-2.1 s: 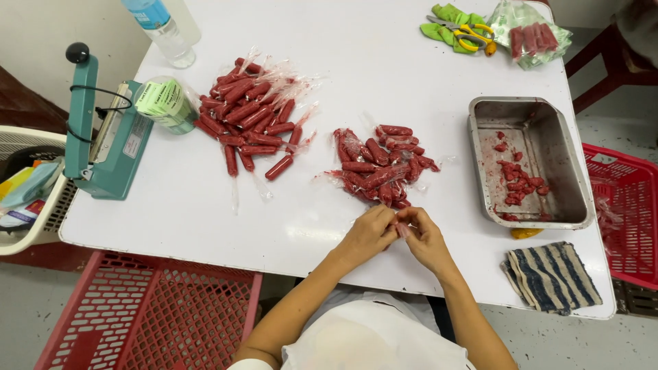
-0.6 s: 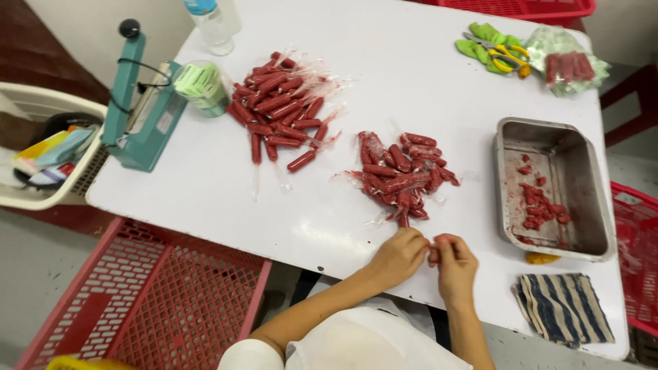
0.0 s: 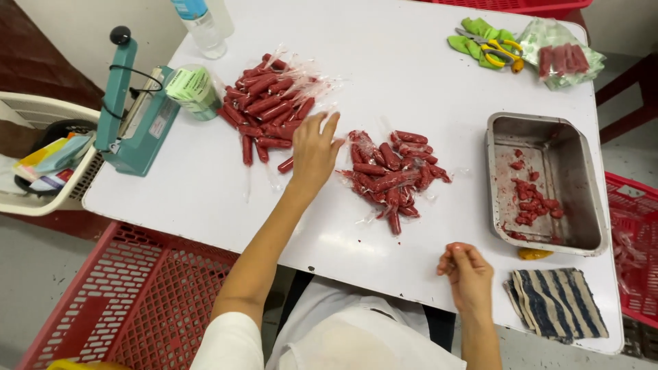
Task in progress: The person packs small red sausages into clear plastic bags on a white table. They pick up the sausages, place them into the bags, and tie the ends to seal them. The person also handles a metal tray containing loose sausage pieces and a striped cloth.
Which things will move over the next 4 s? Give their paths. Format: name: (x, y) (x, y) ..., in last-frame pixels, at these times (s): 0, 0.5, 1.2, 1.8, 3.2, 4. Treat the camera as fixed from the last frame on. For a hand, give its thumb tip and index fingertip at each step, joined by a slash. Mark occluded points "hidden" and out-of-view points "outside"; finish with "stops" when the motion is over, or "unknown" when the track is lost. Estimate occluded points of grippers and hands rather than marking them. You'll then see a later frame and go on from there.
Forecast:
red sausage in clear plastic: (348, 197) (289, 151) stops
red sausage in clear plastic: hidden (402, 182) (422, 263) (429, 269) (390, 239) (391, 247)
left hand: (341, 139)/(336, 115) (406, 186)/(405, 177) (430, 250)/(421, 268) (447, 251)/(434, 255) (405, 221)/(412, 226) (396, 243)/(395, 237)
right hand: (454, 249)/(450, 249) (432, 230)/(433, 213) (454, 247)/(443, 239) (449, 250)/(453, 258) (493, 205)/(487, 185) (407, 244)/(402, 249)

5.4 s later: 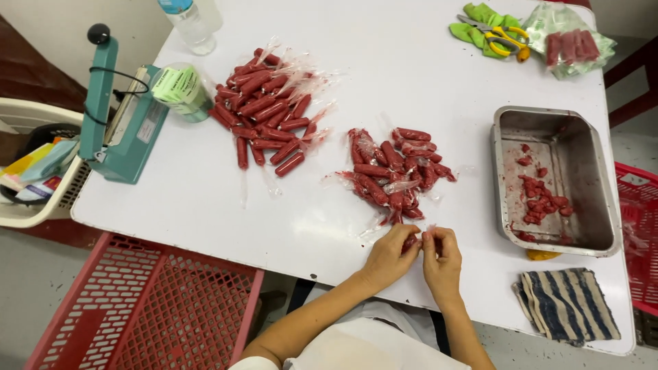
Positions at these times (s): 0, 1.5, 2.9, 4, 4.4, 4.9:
red sausage in clear plastic: (409, 243) (303, 106) stops
red sausage in clear plastic: hidden (409, 235) (389, 254) (400, 273) (412, 254) (405, 257)
left hand: (418, 242)/(418, 234) (429, 212)/(433, 231) (390, 220)/(381, 230) (407, 258)/(407, 250) (411, 250)/(409, 249) (404, 251)/(406, 251)
right hand: (430, 233)/(429, 236) (477, 192)/(467, 185) (527, 199)/(530, 204) (418, 259)/(410, 266) (420, 255)/(415, 251) (410, 253)/(408, 245)

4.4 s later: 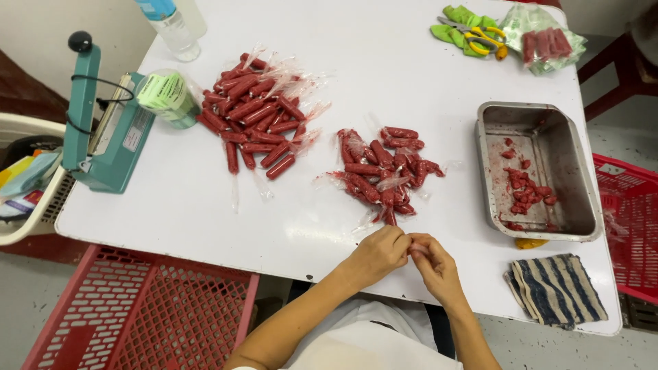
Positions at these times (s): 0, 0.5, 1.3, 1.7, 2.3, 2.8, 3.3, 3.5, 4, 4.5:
red sausage in clear plastic: (406, 250) (398, 253) (411, 255) (415, 254) (344, 178) (290, 118) stops
red sausage in clear plastic: hidden hidden hidden hidden (391, 169) (438, 219) (400, 228) (407, 218) (474, 277) (413, 268)
left hand: (404, 246)/(402, 245) (398, 247)/(400, 247) (410, 252)/(414, 247) (410, 250)/(418, 248) (331, 149)/(332, 120) (433, 220)/(442, 224) (406, 213)/(418, 214) (403, 214)/(407, 221) (479, 246)/(465, 252) (421, 243)/(422, 251)
right hand: (414, 250)/(408, 246) (404, 249)/(401, 241) (425, 250)/(422, 249) (427, 258)/(419, 260) (392, 183)/(390, 179) (469, 188)/(460, 187) (419, 223)/(407, 197) (417, 213)/(419, 209) (495, 240)/(500, 236) (524, 197)/(528, 175)

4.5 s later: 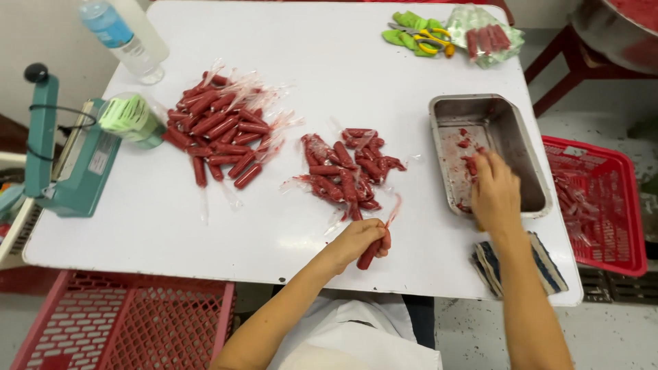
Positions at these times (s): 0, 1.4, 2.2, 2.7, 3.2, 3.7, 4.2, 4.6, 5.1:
red sausage in clear plastic: (369, 253) (362, 230) (366, 240) (365, 233) (296, 184) (236, 142) stops
red sausage in clear plastic: hidden hidden hidden hidden (354, 156) (362, 156) (367, 229) (372, 220) (385, 213)
left hand: (384, 231)/(385, 239) (361, 230)/(354, 235) (361, 234)/(366, 233) (374, 231)/(371, 225) (311, 184)/(310, 183) (359, 165)/(361, 144) (387, 205)/(394, 215) (389, 200)/(400, 207) (390, 200)/(400, 208)
right hand: (478, 179)/(477, 157) (367, 230)/(361, 220) (373, 230)/(370, 229) (385, 222)/(382, 225) (355, 157)/(348, 151) (384, 160)/(383, 152) (408, 177)/(409, 179) (404, 184)/(399, 182) (400, 200)/(393, 193)

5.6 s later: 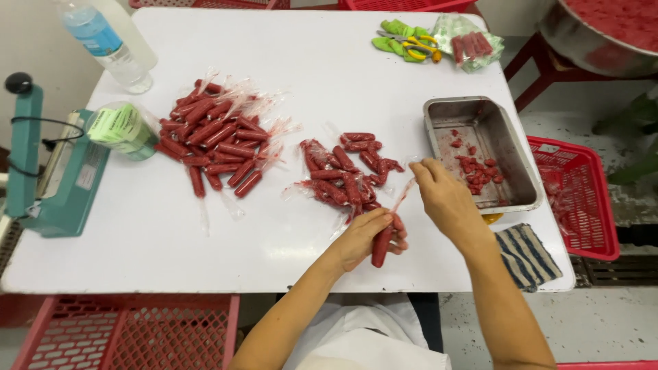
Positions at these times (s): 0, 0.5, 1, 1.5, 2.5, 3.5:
red sausage in clear plastic: (381, 245) (372, 261) (366, 236) (374, 238) (357, 241) hidden
left hand: (392, 216)/(401, 226) (373, 267)/(375, 272) (359, 247)/(359, 245) (371, 243)/(374, 234) (369, 239)/(366, 236) (350, 227)/(355, 229)
right hand: (422, 176)/(414, 166) (400, 255)/(386, 251) (379, 247)/(380, 250) (385, 242)/(383, 245) (372, 223)/(368, 224) (379, 215)/(374, 199)

